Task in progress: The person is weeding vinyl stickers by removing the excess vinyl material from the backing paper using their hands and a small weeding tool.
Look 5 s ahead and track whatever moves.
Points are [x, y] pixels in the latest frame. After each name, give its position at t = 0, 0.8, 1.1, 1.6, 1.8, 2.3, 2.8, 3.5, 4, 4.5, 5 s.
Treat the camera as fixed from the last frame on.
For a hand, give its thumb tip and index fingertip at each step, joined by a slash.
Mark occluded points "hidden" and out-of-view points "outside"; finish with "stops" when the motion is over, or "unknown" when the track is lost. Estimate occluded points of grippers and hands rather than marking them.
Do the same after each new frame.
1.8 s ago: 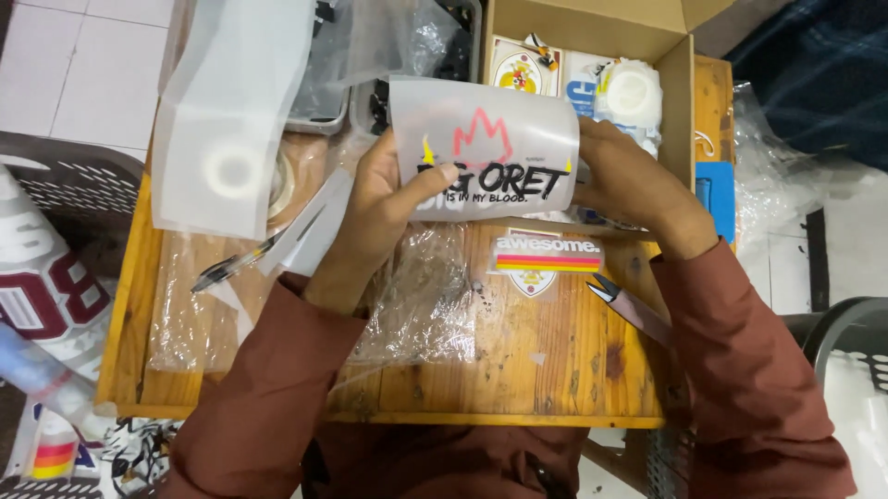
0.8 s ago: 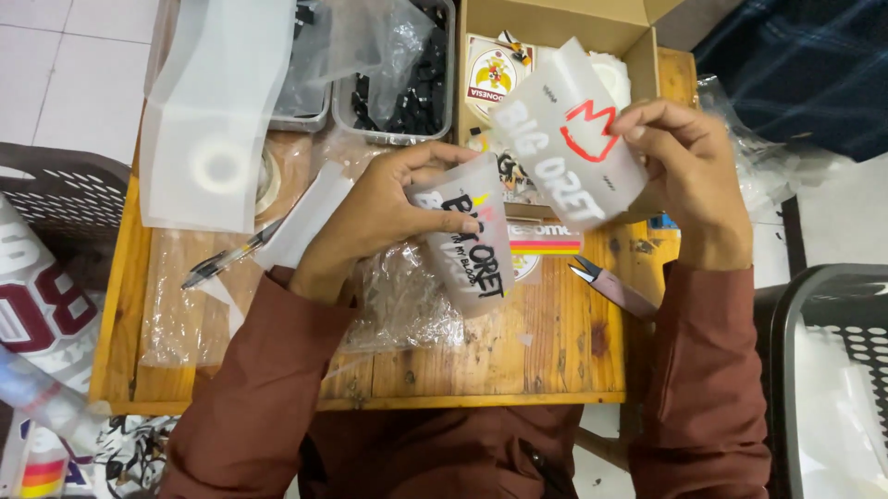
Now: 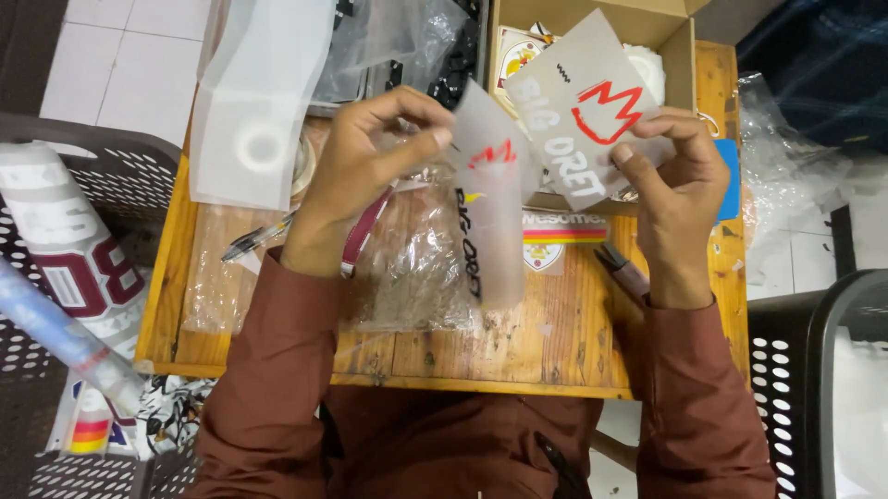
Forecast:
red crown BIG ORET transfer sheet: [588, 114] [528, 169] [521, 157] [518, 127] [446, 75] [441, 79] [442, 79] [443, 80] [414, 64] [415, 74] [423, 77]
curled BIG ORET lettering sheet: [483, 243] [454, 272] stops
black BIG ORET lettering sheet: hidden hidden hidden hidden [550, 153] [550, 153] [550, 146] [556, 141] [599, 139] [459, 265] [484, 258]
left hand: [445, 138]/[449, 121] [494, 168]/[486, 114] [489, 157]/[479, 109] [468, 133]/[453, 87] [407, 91]/[370, 38] [399, 86]/[366, 42] [397, 88]/[365, 42] [397, 87]/[366, 45] [369, 77]/[334, 35] [371, 77]/[342, 45] [380, 81]/[351, 47]
right hand: [618, 146]/[643, 133] [557, 179]/[572, 148] [557, 180]/[603, 104] [607, 154]/[674, 77] [626, 134]/[640, 99] [561, 176]/[552, 116] [560, 166]/[549, 128] [550, 169]/[550, 116] [569, 193]/[594, 118] [459, 295]/[480, 229] [502, 289]/[499, 234]

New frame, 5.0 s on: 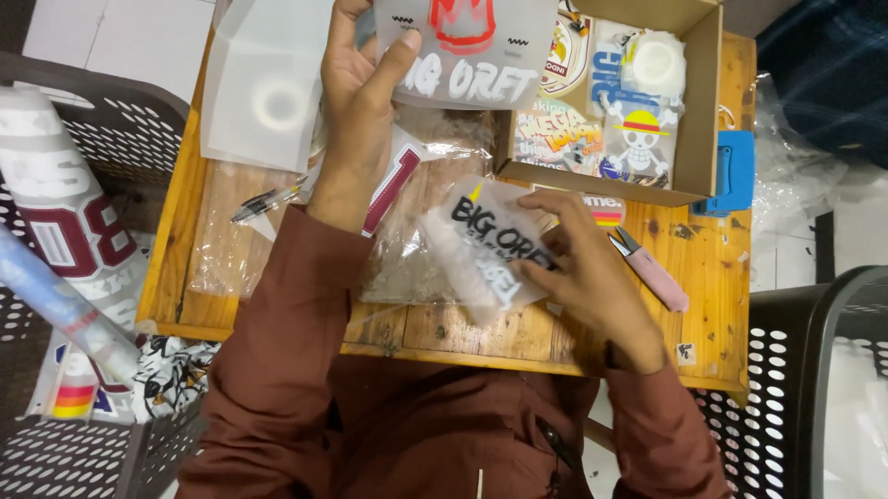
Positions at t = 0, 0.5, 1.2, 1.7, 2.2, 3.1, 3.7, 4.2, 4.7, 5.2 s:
red crown BIG ORET transfer sheet: [462, 36] [471, 39] [533, 87] [546, 97] [551, 98] stops
black BIG ORET lettering sheet: [502, 233] [530, 227] stops
left hand: [417, 37]/outside [420, 40]/outside [489, 94]/[472, 25] [503, 104]/[490, 42] [504, 102]/[498, 58] [500, 109]/[502, 75] [503, 116]/[504, 74] [504, 116]/[505, 73] [502, 113]/[503, 70] [502, 107]/[505, 69]
right hand: [517, 265]/[519, 209] [573, 241]/[557, 218] [580, 116]/[613, 85] [594, 115]/[609, 115] [601, 115]/[612, 114] [612, 107]/[619, 105] [581, 129]/[615, 94] [582, 132]/[617, 93] [582, 132]/[617, 93] [575, 134]/[613, 100]

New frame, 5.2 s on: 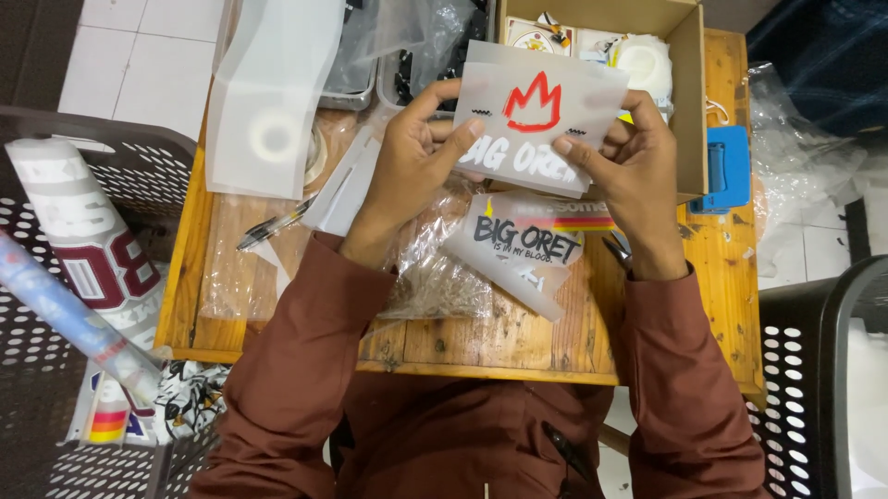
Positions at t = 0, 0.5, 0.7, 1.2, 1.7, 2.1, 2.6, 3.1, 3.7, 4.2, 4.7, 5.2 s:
red crown BIG ORET transfer sheet: [536, 114] [539, 120] [538, 120] [538, 88] [513, 101] [511, 103] [471, 89] [464, 86] [440, 80] [436, 77] [436, 79] [427, 71]
curled BIG ORET lettering sheet: [509, 274] [509, 274] [509, 274] [509, 274] [509, 274] [509, 274] [511, 274] [506, 275] [496, 293] [493, 268] [484, 265] [432, 276]
black BIG ORET lettering sheet: [526, 238] [526, 238] [526, 238] [526, 238] [526, 238] [526, 238] [526, 238] [526, 237] [529, 249] [530, 240] [517, 243] [461, 246]
left hand: [480, 127]/[481, 90] [484, 131]/[483, 101] [492, 140]/[483, 98] [511, 145]/[497, 109] [490, 125]/[434, 54] [513, 146]/[514, 98] [477, 118]/[469, 67] [468, 112]/[462, 63] [446, 100]/[434, 46] [441, 95]/[426, 42] [441, 95]/[425, 42] [428, 87]/[408, 33]
right hand: [557, 146]/[592, 111] [574, 133]/[598, 113] [574, 132]/[598, 117] [569, 119]/[588, 106] [548, 143]/[564, 152] [542, 150]/[557, 156] [510, 320]/[525, 250] [521, 299]/[522, 281] [508, 317]/[509, 296] [508, 299]/[517, 253] [508, 290]/[512, 256] [449, 310]/[454, 261]

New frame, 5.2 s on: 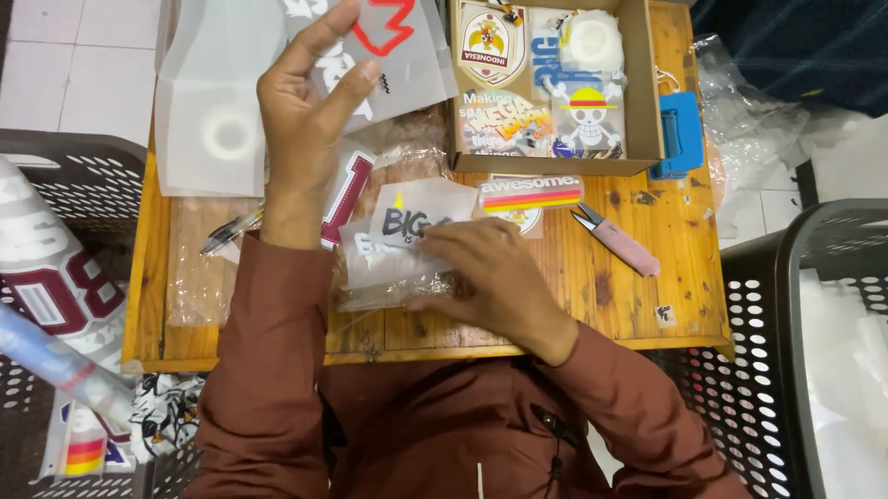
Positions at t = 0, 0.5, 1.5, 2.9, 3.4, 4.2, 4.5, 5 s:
red crown BIG ORET transfer sheet: [375, 49] [379, 53] [396, 66] [502, 119] [508, 124] stops
striped awesome sticker: [530, 193] [531, 206] [552, 227] stops
pink thread snips: [619, 241] [619, 241] [633, 251] [577, 108] [585, 110] stops
left hand: [378, 64]/[352, 10] [388, 73]/[365, 19] [397, 78]/[377, 28] [469, 138]/[474, 84] [461, 137]/[464, 82] stops
right hand: [423, 292]/[424, 242] [508, 244]/[512, 206] [614, 262]/[623, 230] [532, 112]/[552, 126] [539, 113]/[557, 122] [539, 114]/[562, 124] stops

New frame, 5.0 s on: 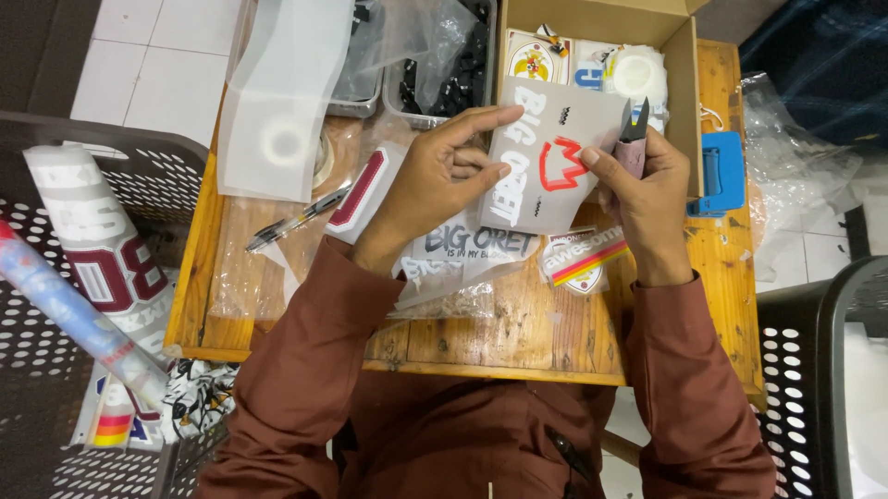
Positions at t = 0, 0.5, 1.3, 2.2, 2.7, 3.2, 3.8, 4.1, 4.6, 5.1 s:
pink thread snips: [631, 147] [632, 146] [632, 146] [625, 152] [618, 154] [611, 154] [612, 154] [622, 150] stops
left hand: [503, 167]/[516, 111] [496, 170]/[517, 110] [493, 168]/[517, 112] [490, 161]/[512, 105] [490, 131]/[485, 96] [487, 129]/[485, 109] [490, 131]/[485, 109] [494, 133]/[489, 103] stops
right hand: [582, 147]/[607, 158] [585, 142]/[605, 155] [589, 140]/[603, 156] [582, 150]/[601, 162] [573, 158]/[595, 165] [564, 164]/[592, 170] [563, 164]/[590, 165] [571, 155]/[596, 158] stops

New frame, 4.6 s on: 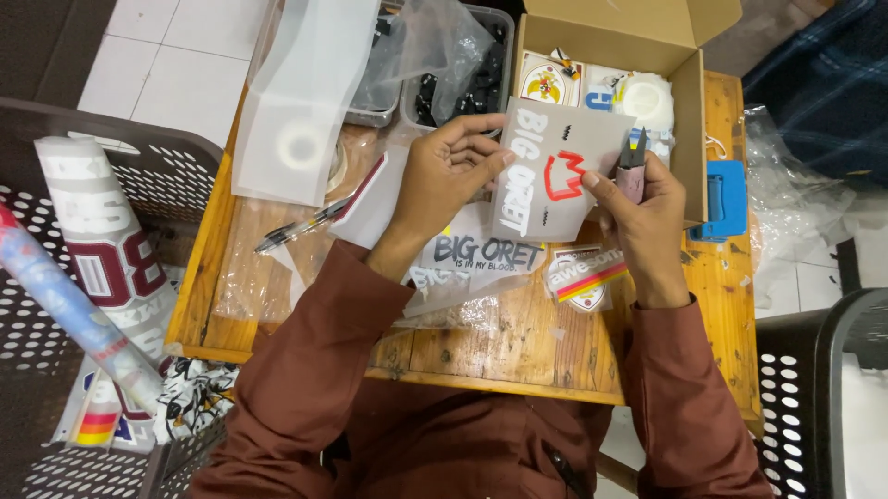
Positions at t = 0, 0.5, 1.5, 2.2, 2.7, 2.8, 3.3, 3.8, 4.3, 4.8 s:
red crown BIG ORET transfer sheet: [559, 172] [558, 170] [560, 168] [559, 166] [551, 173] [549, 171] [535, 161] [546, 190] stops
pink thread snips: [631, 173] [630, 173] [629, 175] [628, 175] [624, 180] [621, 181] [610, 184] [634, 181] stops
left hand: [509, 156]/[504, 118] [507, 155]/[503, 118] [511, 153]/[503, 133] [508, 153]/[507, 136] [532, 192]/[539, 160] [535, 198]/[545, 167] [530, 185]/[543, 142] [538, 212]/[562, 161] [540, 216]/[562, 160] [537, 209]/[561, 152]
right hand: [582, 171]/[603, 174] [582, 172]/[604, 175] [586, 170]/[605, 179] [585, 169]/[605, 179] [578, 173]/[596, 177] [574, 174]/[591, 179] [566, 185]/[582, 172] [596, 170]/[612, 165] [597, 171]/[615, 164] [609, 168]/[620, 159]

